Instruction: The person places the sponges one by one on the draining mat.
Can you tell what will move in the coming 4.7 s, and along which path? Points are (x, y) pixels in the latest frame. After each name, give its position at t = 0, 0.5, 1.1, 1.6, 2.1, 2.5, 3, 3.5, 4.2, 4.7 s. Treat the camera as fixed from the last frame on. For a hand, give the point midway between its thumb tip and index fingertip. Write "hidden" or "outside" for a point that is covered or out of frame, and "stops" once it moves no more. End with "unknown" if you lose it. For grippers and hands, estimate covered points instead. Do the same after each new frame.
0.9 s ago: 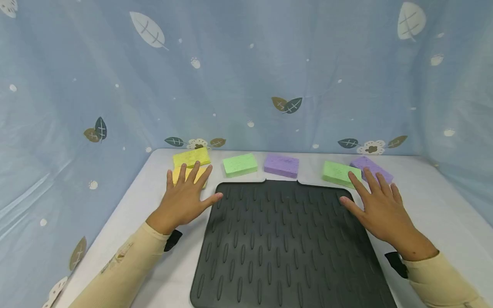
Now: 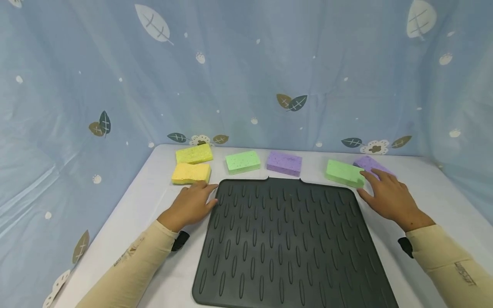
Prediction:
green sponge: (344, 173) (344, 173) (344, 173) (344, 173) (343, 173) (343, 173) (344, 171) (341, 173) (336, 181) (334, 188)
right hand: (362, 182) (349, 177) (344, 175) (346, 175) (346, 175) (346, 175) (347, 174) (344, 177) (338, 186) (337, 192)

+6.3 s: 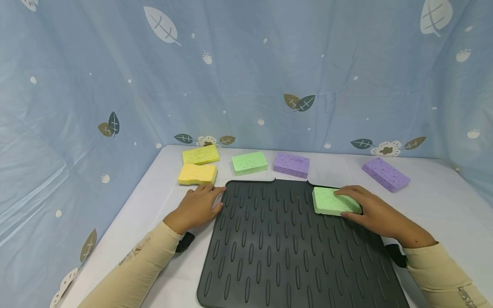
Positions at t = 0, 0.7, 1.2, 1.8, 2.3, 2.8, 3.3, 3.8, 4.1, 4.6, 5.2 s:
right hand: (338, 206) (337, 207) (340, 199) (363, 186) (383, 180) (388, 176) (389, 181) (390, 182) (391, 181) (390, 182) (388, 186)

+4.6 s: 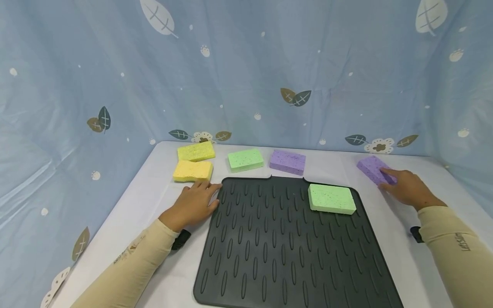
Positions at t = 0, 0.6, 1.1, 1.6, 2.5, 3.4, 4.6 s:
purple sponge: (377, 171) (374, 176) (370, 175) (364, 176) (349, 183) (342, 216) (344, 234)
right hand: (384, 179) (382, 183) (375, 181) (369, 183) (358, 192) (350, 225) (352, 240)

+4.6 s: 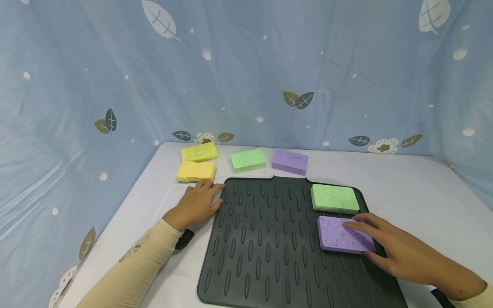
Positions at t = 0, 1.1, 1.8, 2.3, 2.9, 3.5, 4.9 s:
right hand: (354, 240) (354, 244) (353, 243) (343, 220) (329, 193) (319, 175) (300, 161)

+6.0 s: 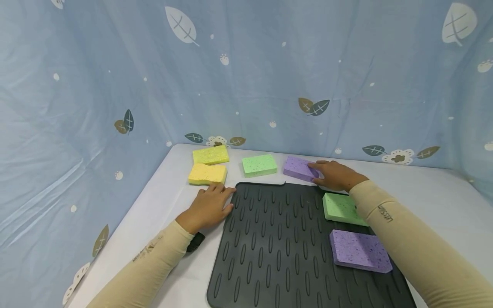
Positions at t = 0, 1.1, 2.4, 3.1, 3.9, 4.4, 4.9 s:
purple sponge: (301, 169) (304, 170) (312, 173) (303, 187) (299, 202) stops
right hand: (309, 174) (313, 178) (323, 179) (316, 193) (311, 206) (311, 208) (314, 205)

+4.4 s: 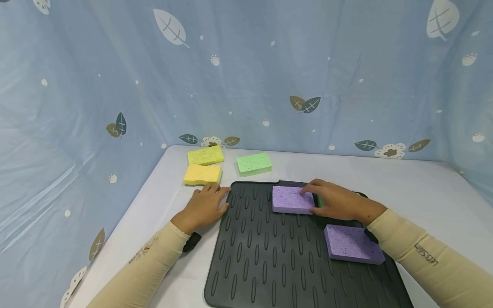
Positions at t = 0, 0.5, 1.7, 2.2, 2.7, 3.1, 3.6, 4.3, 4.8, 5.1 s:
right hand: (305, 205) (308, 202) (368, 193) (371, 208) (372, 215) stops

